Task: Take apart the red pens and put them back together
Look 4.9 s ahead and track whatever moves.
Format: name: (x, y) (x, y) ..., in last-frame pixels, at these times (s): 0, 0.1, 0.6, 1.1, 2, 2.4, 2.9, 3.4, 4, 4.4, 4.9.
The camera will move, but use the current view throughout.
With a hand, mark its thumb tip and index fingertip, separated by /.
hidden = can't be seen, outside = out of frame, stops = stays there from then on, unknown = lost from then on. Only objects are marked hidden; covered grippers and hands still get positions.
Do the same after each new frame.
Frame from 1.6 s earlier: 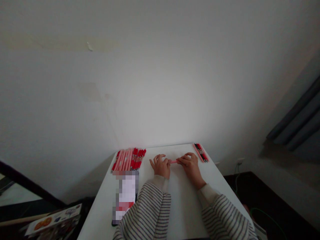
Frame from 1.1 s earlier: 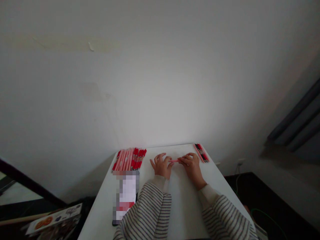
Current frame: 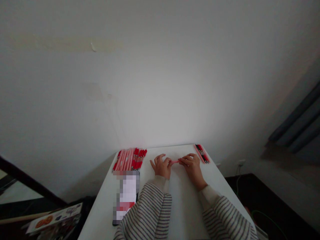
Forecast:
pink pen grip section: (174, 162) (174, 162) (174, 162) (173, 163) (174, 163) (173, 162) (170, 160) (164, 158) (163, 160) hidden hidden
white pen refill: hidden hidden hidden hidden hidden (178, 160) (178, 158) (167, 154) (164, 154) stops
left hand: (172, 162)/(171, 162) (171, 162)/(171, 162) (172, 165)/(172, 160) (171, 162)/(171, 164) (170, 161)/(170, 164) (169, 161)/(169, 163) (167, 160)/(167, 162) (163, 157)/(161, 161) (162, 162)/(159, 162) (171, 164)/(170, 161) (172, 166)/(172, 163)

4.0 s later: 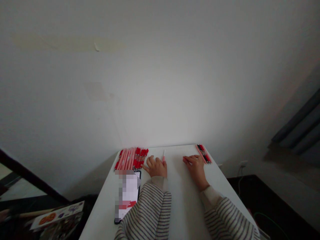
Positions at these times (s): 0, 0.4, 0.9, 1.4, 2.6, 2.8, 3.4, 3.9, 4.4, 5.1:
pink pen barrel: (185, 159) (182, 160) (180, 164) (180, 164) (180, 164) (180, 164) (181, 164) (181, 163) (181, 164) (178, 161)
small pink pen plunger: hidden hidden hidden (174, 165) (169, 161) (169, 161) (175, 165) (175, 165) (173, 165) (169, 162)
left hand: (163, 162)/(160, 162) (172, 164)/(171, 161) (173, 166)/(173, 163) (173, 167)/(173, 165) (170, 161)/(168, 162) (170, 161)/(168, 161) (176, 167)/(175, 165) (175, 167)/(175, 166) (174, 166)/(172, 165) (170, 162)/(170, 161)
right hand: (185, 159)/(184, 158) (184, 163)/(179, 158) (180, 164)/(178, 162) (180, 164)/(178, 161) (180, 164)/(180, 162) (181, 163)/(180, 161) (184, 162)/(180, 161) (184, 162)/(181, 160) (185, 163)/(181, 162) (182, 164)/(177, 160)

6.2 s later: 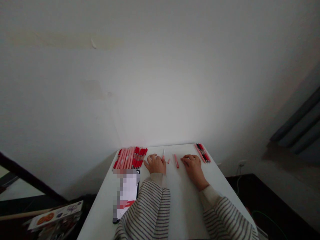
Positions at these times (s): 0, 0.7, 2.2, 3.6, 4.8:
pink pen grip section: (164, 160) (171, 161) (162, 156) hidden hidden
white pen refill: (163, 153) (177, 159) (180, 156) (176, 159) (179, 156)
left hand: (162, 158)/(161, 160) (171, 161)/(171, 160) (160, 157)/(160, 157) (168, 160)/(167, 156) (162, 161)/(163, 161)

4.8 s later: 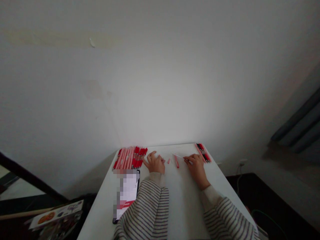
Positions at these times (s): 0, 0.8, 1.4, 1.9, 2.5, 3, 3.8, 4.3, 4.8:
white pen refill: (179, 156) (180, 156) (179, 156) (176, 159) (167, 153) stops
left hand: (162, 160)/(163, 161) (161, 159)/(162, 160) (167, 160)/(165, 155) (170, 162)/(170, 160) (163, 159)/(163, 160) (166, 163)/(164, 162) (165, 164)/(164, 162) (166, 169)/(157, 159) (166, 168)/(157, 159)

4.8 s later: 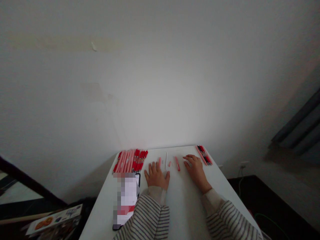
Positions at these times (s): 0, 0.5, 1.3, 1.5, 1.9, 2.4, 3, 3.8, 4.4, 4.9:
small pink pen plunger: (170, 164) (170, 164) (170, 164) (170, 164) (170, 164) (169, 164) (171, 165) (175, 166) stops
left hand: (166, 172)/(157, 163) (167, 172)/(158, 162) (167, 173)/(159, 162) (166, 173)/(159, 161) (168, 171)/(163, 161) (169, 166)/(168, 165) (171, 166)/(172, 166) (174, 168)/(175, 168) stops
right hand: (186, 162)/(184, 158) (176, 167)/(174, 161) (180, 163)/(178, 158) (187, 161)/(187, 157) (186, 163)/(186, 161) (184, 165)/(185, 165) (183, 164)/(181, 164) (180, 167)/(177, 165) (180, 166)/(178, 163) (179, 166)/(179, 167)

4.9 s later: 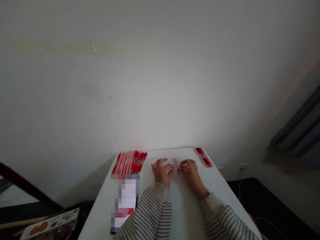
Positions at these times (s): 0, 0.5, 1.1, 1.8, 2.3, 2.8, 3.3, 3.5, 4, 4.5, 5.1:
pink pen barrel: (177, 165) (177, 165) (177, 165) (176, 165) (178, 169) (180, 165) (179, 166) (179, 167) (178, 166) (184, 163) (181, 166)
left hand: (174, 169)/(174, 168) (172, 168)/(171, 167) (173, 169)/(173, 168) (170, 166)/(169, 166) (170, 167)/(170, 167) (171, 168)/(171, 167) (172, 169)/(172, 168) (172, 169)/(172, 168) (172, 168)/(170, 165) (166, 169)/(164, 165) (166, 169)/(164, 166)
right hand: (179, 168)/(178, 169) (179, 167)/(177, 166) (178, 168)/(177, 168) (181, 169)/(175, 164) (179, 168)/(178, 167) (181, 166)/(180, 164) (179, 167)/(178, 166) (179, 167)/(177, 166) (179, 167)/(176, 165) (185, 162)/(183, 161) (182, 164)/(182, 163)

